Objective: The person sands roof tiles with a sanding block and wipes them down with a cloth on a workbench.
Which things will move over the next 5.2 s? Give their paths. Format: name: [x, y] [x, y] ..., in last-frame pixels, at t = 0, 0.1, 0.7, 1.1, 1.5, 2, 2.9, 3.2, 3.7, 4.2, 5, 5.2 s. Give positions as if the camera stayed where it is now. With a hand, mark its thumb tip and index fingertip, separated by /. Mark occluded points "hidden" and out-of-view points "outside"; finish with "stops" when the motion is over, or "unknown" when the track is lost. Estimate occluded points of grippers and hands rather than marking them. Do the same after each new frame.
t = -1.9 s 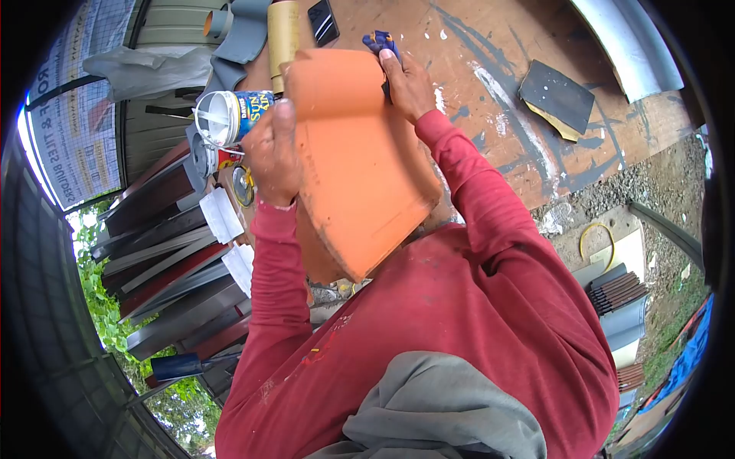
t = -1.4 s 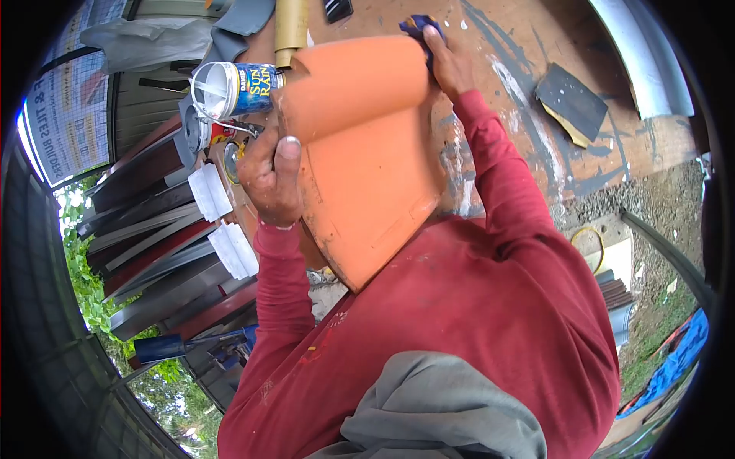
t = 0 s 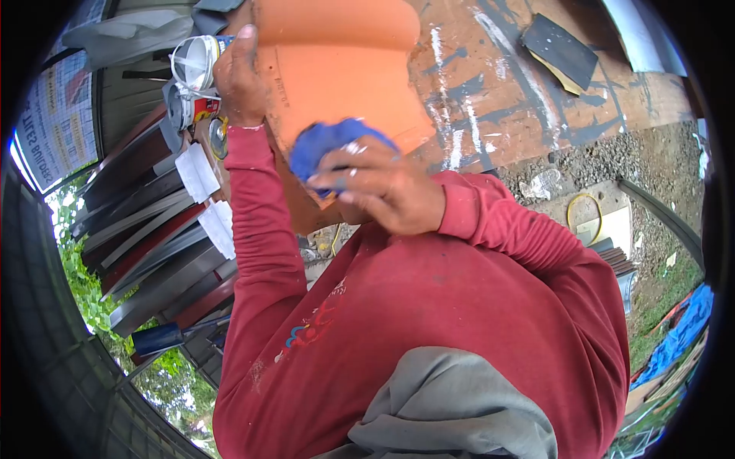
orange clay roof tile: [339, 86] [341, 83] [330, 122] [316, 140] [316, 143] [310, 148] [305, 153] [305, 156] [311, 159] [308, 159] [326, 154] [320, 154]
blue cloth: [331, 149] [330, 156] [517, 76] [539, 98] stops
black and tan sandpaper sheet: [560, 53] [560, 53] [560, 53] [554, 39] [430, 76] [423, 104] [418, 100] [409, 100] [421, 88] [417, 106] [355, 54] [408, 99]
left hand: [240, 31]/[272, 32] [246, 30]/[275, 31] [235, 111]/[242, 100] [246, 143]/[249, 139] [247, 135]/[251, 131] [247, 138]/[252, 133] [246, 138]/[251, 133] [248, 141]/[253, 134] [251, 140]/[256, 134] [250, 138]/[251, 133] [266, 135]/[270, 130] [260, 134]/[266, 129]
right hand: [346, 195]/[324, 170] [359, 200]/[331, 186] [513, 93]/[514, 77] [568, 47]/[569, 21] [461, 78]/[438, 43] [402, 118]/[398, 104] [397, 112]/[391, 91] [388, 98]/[383, 80] [393, 97]/[400, 91] [394, 107]/[394, 98] [378, 58]/[373, 35] [400, 109]/[401, 97]

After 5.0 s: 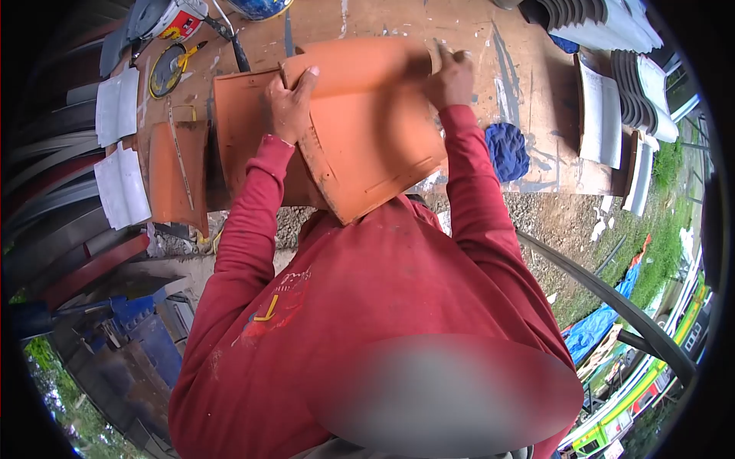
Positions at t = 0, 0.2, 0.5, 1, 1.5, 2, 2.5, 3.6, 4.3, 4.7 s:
orange clay roof tile: [365, 124] [363, 121] [367, 122] [372, 114] [374, 119] [375, 123] [377, 122] [366, 126] [353, 102] [293, 124]
black and tan sandpaper sheet: [442, 60] [444, 116] [462, 104] [451, 111] [454, 64] [451, 87] [452, 75] [515, 94] stops
left hand: [314, 72]/[310, 69] [313, 66]/[310, 65] [316, 64]/[310, 67] [286, 78]/[292, 79] [301, 71]/[305, 74] [322, 62]/[319, 66] [322, 60]/[319, 58] [348, 214]/[337, 203] [150, 4]/[140, 39] [196, 61]/[188, 77]
right hand: [436, 70]/[441, 52] [421, 117]/[421, 108] [476, 113]/[473, 93] [459, 118]/[453, 114] [466, 74]/[459, 69] [466, 117]/[461, 92] [459, 89]/[460, 72] [367, 30]/[371, 41] [490, 90]/[468, 72] [345, 107]/[365, 110]

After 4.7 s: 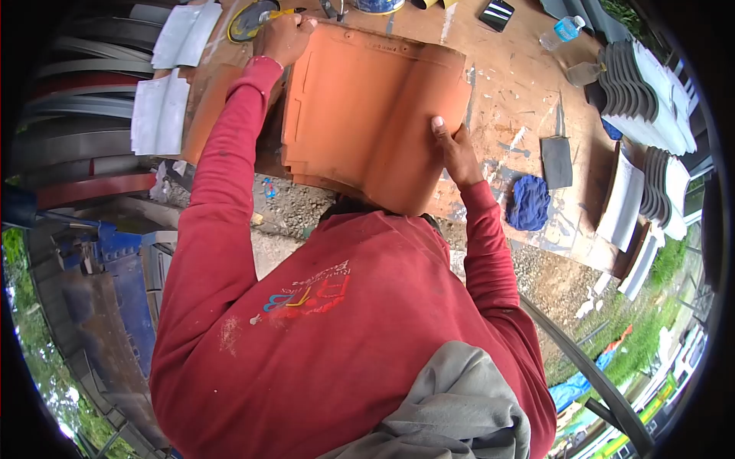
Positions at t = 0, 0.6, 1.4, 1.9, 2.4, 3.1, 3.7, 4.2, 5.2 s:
orange clay roof tile: [377, 117] [378, 119] [339, 106] [330, 106] stops
orange clay roof tile: [212, 115] [212, 115] [212, 115] [212, 115] [212, 115] [224, 146] [200, 218] [224, 250] [337, 133]
hacksaw blade: [239, 107] [239, 107] [239, 107] [239, 107] [239, 107] [220, 133] hidden hidden hidden
left hand: [317, 18]/[298, 29] [281, 110]/[287, 110] [260, 95]/[281, 103] [256, 118]/[272, 124] [216, 176]/[223, 182] [214, 198]/[221, 192] [287, 317]/[284, 311] [258, 285]/[257, 283] [209, 54]/[234, 54]
right hand: [436, 121]/[443, 131] [456, 140]/[444, 139] [434, 147]/[425, 142] [425, 146]/[425, 141] [208, 127]/[211, 127] [225, 171]/[234, 172] [201, 246]/[211, 251] [227, 263]/[234, 271] [422, 254]/[395, 232]

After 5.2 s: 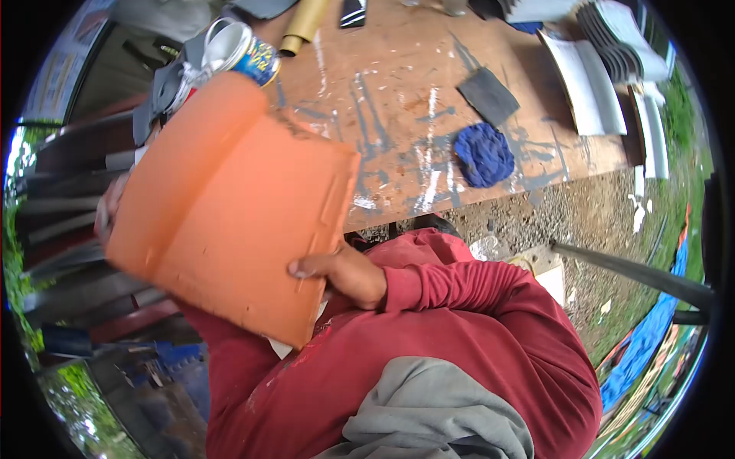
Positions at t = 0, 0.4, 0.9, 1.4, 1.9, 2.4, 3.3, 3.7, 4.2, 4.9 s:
orange clay roof tile: [235, 207] [365, 138] [350, 154] [366, 147] [361, 146] [364, 141] [361, 140] [367, 132] [368, 138] [347, 148]
blue cloth: [483, 155] [483, 155] [483, 155] [480, 150] [460, 121] [371, 70] [391, 79] [392, 160] [397, 121] [430, 173]
left hand: [116, 215]/[122, 211] [343, 18]/[369, 30] [283, 49]/[313, 63] [323, 46]/[334, 51] [320, 43]/[321, 57] [349, 40]/[337, 60] [314, 36]/[322, 59] [311, 33]/[338, 54] [364, 34]/[343, 57] [314, 71]/[310, 81]
right hand: [295, 267]/[281, 258] [407, 178]/[384, 181] [397, 173]/[374, 194] [482, 150]/[488, 136] [480, 121]/[477, 112] [387, 53]/[381, 51] [406, 65]/[400, 60] [424, 165]/[395, 162] [410, 137]/[394, 119] [439, 173]/[431, 173]

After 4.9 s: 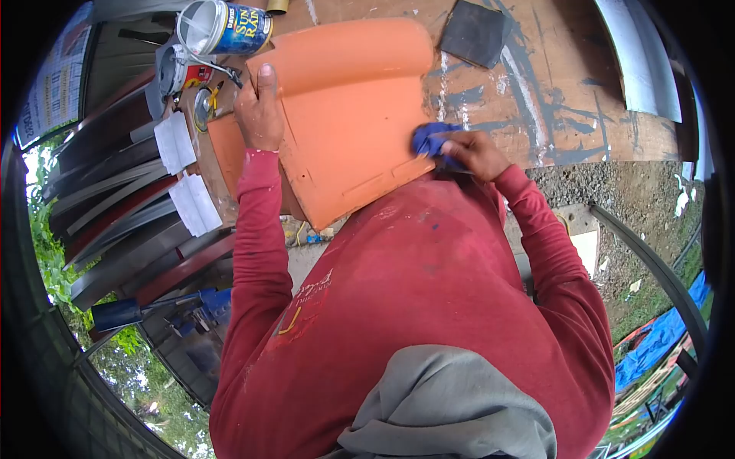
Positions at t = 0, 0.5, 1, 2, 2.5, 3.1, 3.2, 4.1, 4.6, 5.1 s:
orange clay roof tile: [345, 115] [340, 132] [339, 144] [348, 141] [343, 141] [336, 145] [336, 144] [332, 148] [332, 151] [339, 146]
blue cloth: [436, 143] [419, 129] [385, 107] [480, 161] stops
black and tan sandpaper sheet: [474, 33] [474, 33] [474, 33] [474, 33] [491, 25] [421, 87] [423, 75] [432, 86] [417, 85] [428, 97]
left hand: [265, 64]/[274, 66] [257, 104]/[269, 97] [261, 110]/[270, 100] [256, 130]/[266, 123] [259, 131]/[263, 125] [259, 136]/[267, 131] [261, 137]/[270, 131] [258, 137]/[263, 128] stops
right hand: [443, 148]/[436, 145] [425, 143]/[417, 130] [379, 132]/[389, 98] [497, 64]/[519, 61] [482, 33]/[488, 23] [403, 128]/[404, 100] [402, 121]/[406, 94] [402, 125]/[411, 98] [394, 129]/[401, 99] [403, 134]/[413, 107]

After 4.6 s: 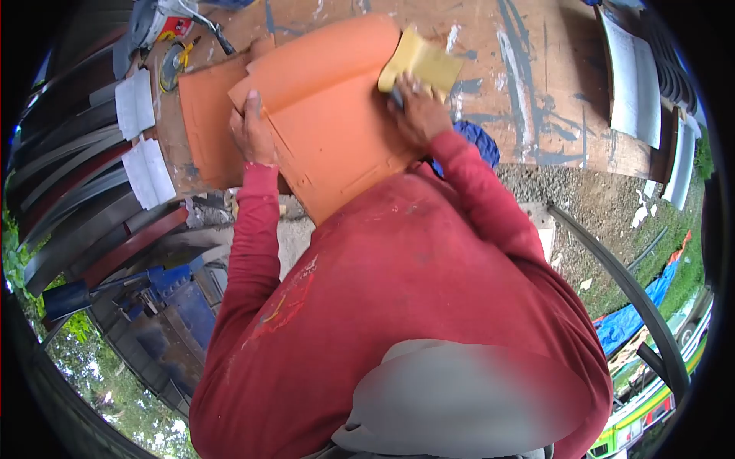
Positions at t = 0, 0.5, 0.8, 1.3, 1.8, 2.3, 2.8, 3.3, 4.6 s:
orange clay roof tile: [327, 117] [334, 113] [336, 114] [341, 115] [387, 91] [386, 91] [170, 95] [236, 123] [238, 109]
blue cloth: [475, 145] [475, 145] [475, 145] [475, 145] [475, 145] [475, 145] [475, 145] [475, 145] [558, 119]
black and tan sandpaper sheet: [420, 65] [430, 80] [442, 96] [515, 126] [515, 126] [515, 126] [515, 126] [515, 126] [534, 105]
left hand: [250, 92]/[250, 83] [252, 90]/[252, 82] [258, 91]/[254, 83] [249, 86]/[255, 85] [365, 64]/[343, 44] [337, 177]/[335, 150] [132, 179]/[108, 169] [175, 118]/[166, 108] [275, 82]/[239, 58]
right hand: [389, 105]/[401, 77] [399, 111]/[411, 87] [434, 130]/[447, 132] [490, 112]/[526, 83] [442, 50]/outside [465, 43]/outside outside [270, 88]/[307, 88] [567, 103]/[594, 96]

